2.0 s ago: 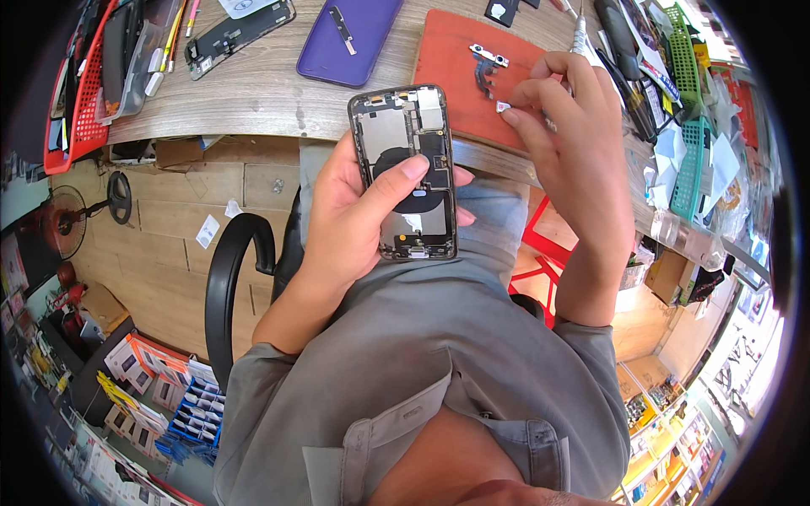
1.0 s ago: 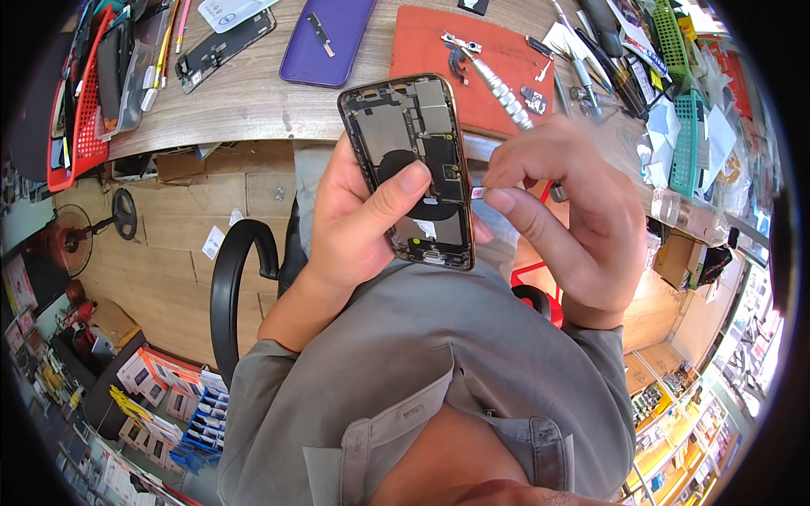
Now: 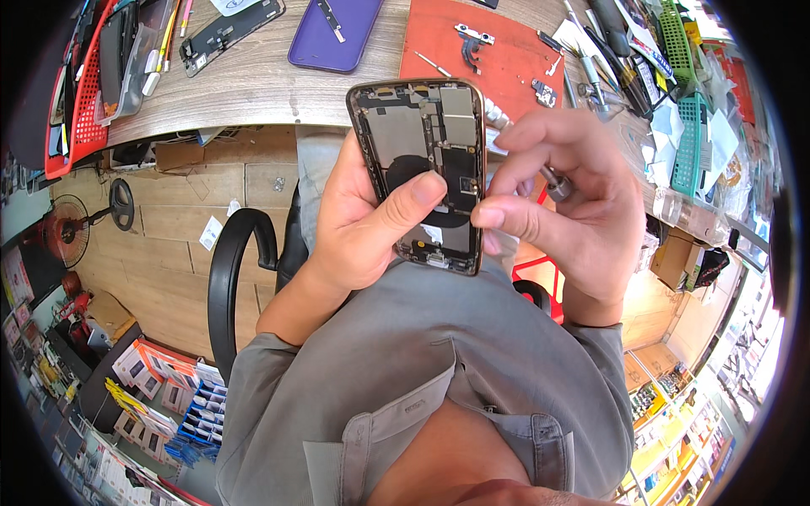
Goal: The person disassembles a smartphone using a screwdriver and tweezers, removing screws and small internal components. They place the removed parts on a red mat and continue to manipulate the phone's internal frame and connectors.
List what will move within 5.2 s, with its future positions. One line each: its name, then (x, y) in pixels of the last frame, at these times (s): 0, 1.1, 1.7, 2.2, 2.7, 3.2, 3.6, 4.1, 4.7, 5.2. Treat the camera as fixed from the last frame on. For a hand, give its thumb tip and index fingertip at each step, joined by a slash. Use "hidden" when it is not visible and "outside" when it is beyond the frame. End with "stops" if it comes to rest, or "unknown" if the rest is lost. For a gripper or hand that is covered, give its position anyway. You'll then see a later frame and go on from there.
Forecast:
opened smartphone chassis: (421, 173) (409, 127) (424, 131) (424, 129) (416, 128) (417, 125) (407, 125) (395, 129) (397, 138) (395, 166)
silver precision screwdriver: (497, 119) (560, 108) (546, 100) (543, 102) (560, 120) (537, 101) (547, 105) (613, 62) (588, 29) (600, 27)
left hand: (429, 177)/(433, 115) (423, 185)/(411, 86) (432, 207)/(423, 96) (430, 207)/(421, 95) (426, 201)/(417, 92) (424, 197)/(413, 97) (436, 177)/(409, 96) (439, 185)/(407, 93) (418, 167)/(402, 98) (403, 136)/(406, 109)
right hand: (484, 228)/(505, 148) (466, 211)/(454, 184) (468, 210)/(468, 190) (471, 212)/(463, 190) (466, 209)/(454, 188) (457, 202)/(454, 187) (461, 206)/(452, 191) (491, 111)/(505, 80) (482, 70)/(494, 61) (493, 72)/(499, 62)

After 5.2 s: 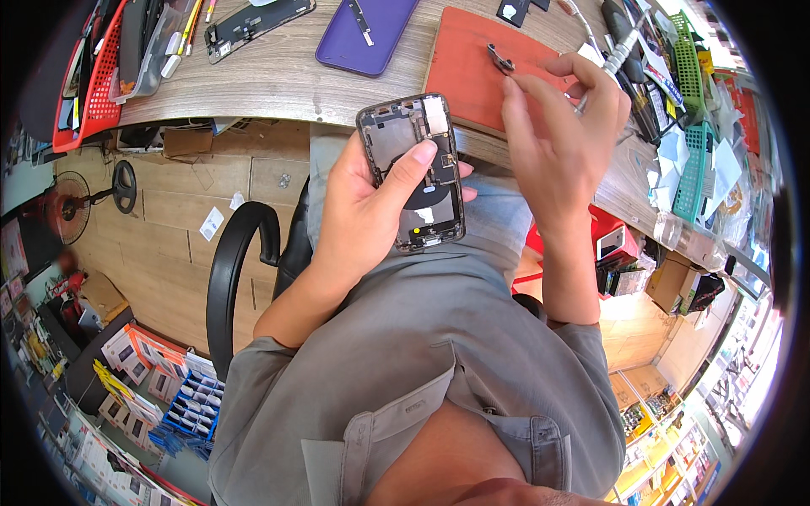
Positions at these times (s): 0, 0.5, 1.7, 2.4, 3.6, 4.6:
opened smartphone chassis: (413, 173) (439, 192) (452, 184) (457, 186) (462, 179) (466, 181)
silver precision screwdriver: (619, 56) (643, 127) (589, 155) (587, 155) (589, 164) (595, 157)
front camera module with flex cables: (501, 61) (476, 108) (441, 153) (445, 154) (457, 152) (468, 151)
left hand: (424, 145)/(427, 119) (424, 146)/(452, 130) (425, 174)/(458, 117) (432, 176)/(465, 125) (439, 183)/(465, 126) (434, 179)/(466, 131)
right hand: (514, 90)/(521, 81) (494, 147)/(497, 135) (449, 184)/(466, 163) (450, 180)/(459, 157) (455, 188)/(473, 168) (458, 179)/(474, 165)

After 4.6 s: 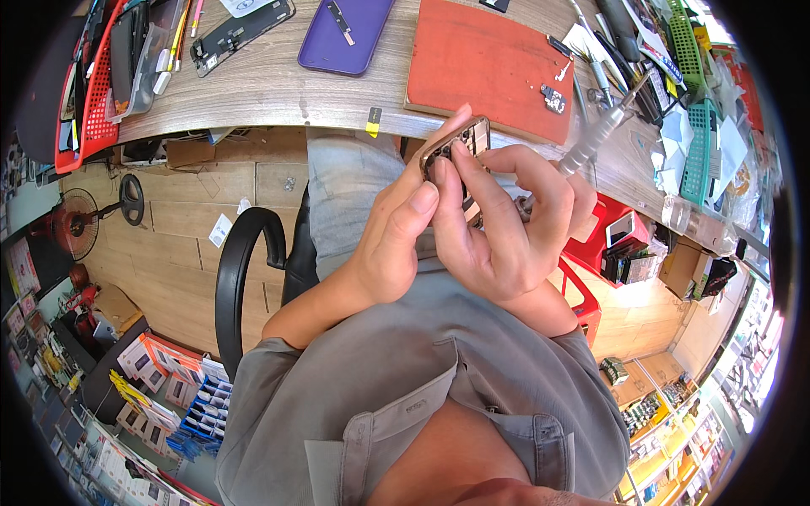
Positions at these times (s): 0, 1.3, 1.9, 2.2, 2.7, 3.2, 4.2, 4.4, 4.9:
opened smartphone chassis: (458, 175) (436, 200) (437, 202) (441, 202) (448, 210) (444, 210) (432, 210) (428, 208) (438, 201)
silver precision screwdriver: (591, 140) (580, 117) (553, 112) (563, 114) (569, 114) (576, 113) (608, 116) (619, 116) (630, 120)
front camera module with flex cables: (451, 143) (433, 139) (436, 148) (443, 159) (451, 171) (446, 161) (430, 153) (426, 152) (433, 144)
left hand: (421, 175)/(456, 123) (425, 156)/(449, 141) (434, 165)/(435, 157) (439, 176)/(423, 181) (447, 188)/(434, 176) (460, 199)/(452, 152) (441, 189)/(442, 146) (438, 184)/(440, 143) (443, 183)/(448, 138)
right hand: (449, 173)/(463, 157) (494, 174)/(506, 143) (460, 182)/(484, 157) (458, 184)/(487, 160) (462, 193)/(493, 173) (482, 184)/(498, 166) (514, 184)/(526, 166) (523, 184)/(535, 166) (541, 176)/(552, 162)

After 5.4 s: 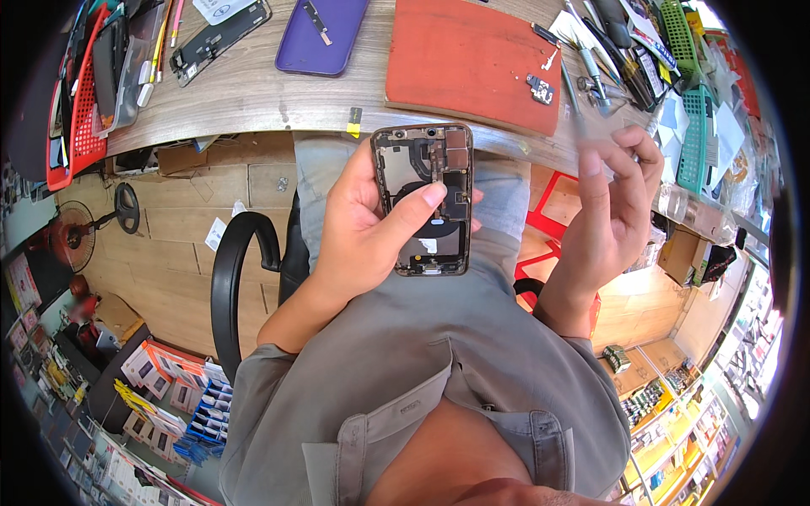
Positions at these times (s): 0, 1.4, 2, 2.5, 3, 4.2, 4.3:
opened smartphone chassis: (423, 199) (443, 181) (448, 177) (456, 180) (459, 204) (464, 221) (464, 222)
silver precision screwdriver: (653, 123) (611, 20) (593, 11) (628, 37) (626, 87) (655, 88) (656, 88)
front camera module with flex cables: (416, 142) (439, 122) (444, 117) (456, 117) (484, 131) (493, 139) (494, 139)
left hand: (435, 187)/(433, 140) (454, 166)/(454, 119) (457, 162)/(459, 113) (469, 163)/(470, 116) (477, 184)/(483, 117) (479, 192)/(491, 131) (481, 193)/(493, 130)
right hand: (576, 155)/(585, 145) (562, 66)/(557, 46) (553, 59)/(552, 46) (546, 121)/(545, 102) (532, 188)/(516, 175) (540, 218)/(525, 192) (542, 218)/(526, 193)

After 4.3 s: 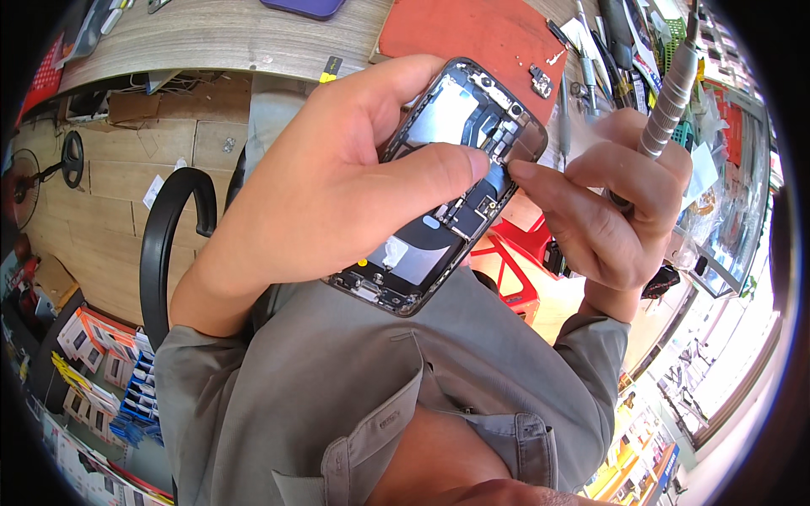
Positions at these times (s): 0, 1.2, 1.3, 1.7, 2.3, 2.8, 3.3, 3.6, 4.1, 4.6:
opened smartphone chassis: (443, 187) (415, 175) (411, 174) (403, 170) (400, 170) (397, 164) (390, 151) (384, 146) (404, 132) (410, 130)
silver precision screwdriver: (670, 101) (581, 218) (553, 225) (529, 229) (528, 228) (609, 203) (637, 151) (635, 137) (628, 132) (620, 126)
dark gray screwdriver: (587, 70) (587, 70) (587, 70) (587, 70) (587, 70) (587, 70) (587, 70) (587, 70) (587, 70) (650, 93)
front camera module with flex cables: (494, 104) (436, 103) (431, 102) (419, 99) (416, 100) (409, 94) (399, 78) (392, 74) (415, 63) (417, 60)
left hand: (473, 156)/(489, 97) (454, 165)/(451, 112) (453, 162)/(449, 112) (441, 156)/(437, 120) (437, 157)/(431, 120) (435, 152)/(430, 112) (437, 130)/(425, 99) (428, 124)/(417, 98) (446, 105)/(440, 85) (447, 104)/(441, 83)
right hand: (520, 200)/(517, 168) (619, 339)/(655, 301) (611, 343)/(633, 296) (583, 338)/(605, 293) (577, 335)/(604, 292) (645, 301)/(665, 269) (613, 176)/(623, 167) (600, 143)/(607, 137) (581, 106)/(604, 104) (670, 114)/(660, 100)

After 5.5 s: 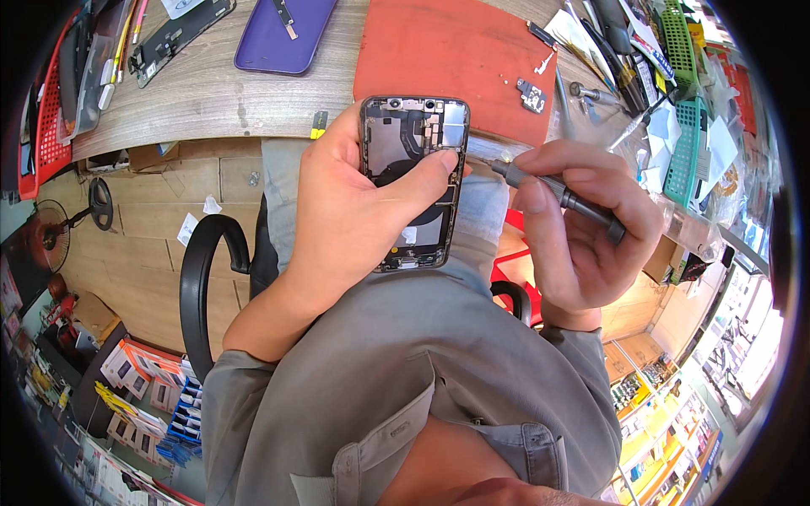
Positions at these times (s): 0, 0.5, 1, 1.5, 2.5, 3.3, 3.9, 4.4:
dark gray screwdriver: (561, 195) (548, 190) (525, 197) (499, 192) (514, 189) (505, 198) (510, 197) (518, 192)
right hand: (518, 192)/(574, 171) (505, 185)/(546, 168) (501, 181)/(528, 163) (499, 185)/(520, 177) (472, 199)/(521, 151) (477, 184)/(525, 155) (481, 187)/(515, 158) (490, 181)/(529, 153)

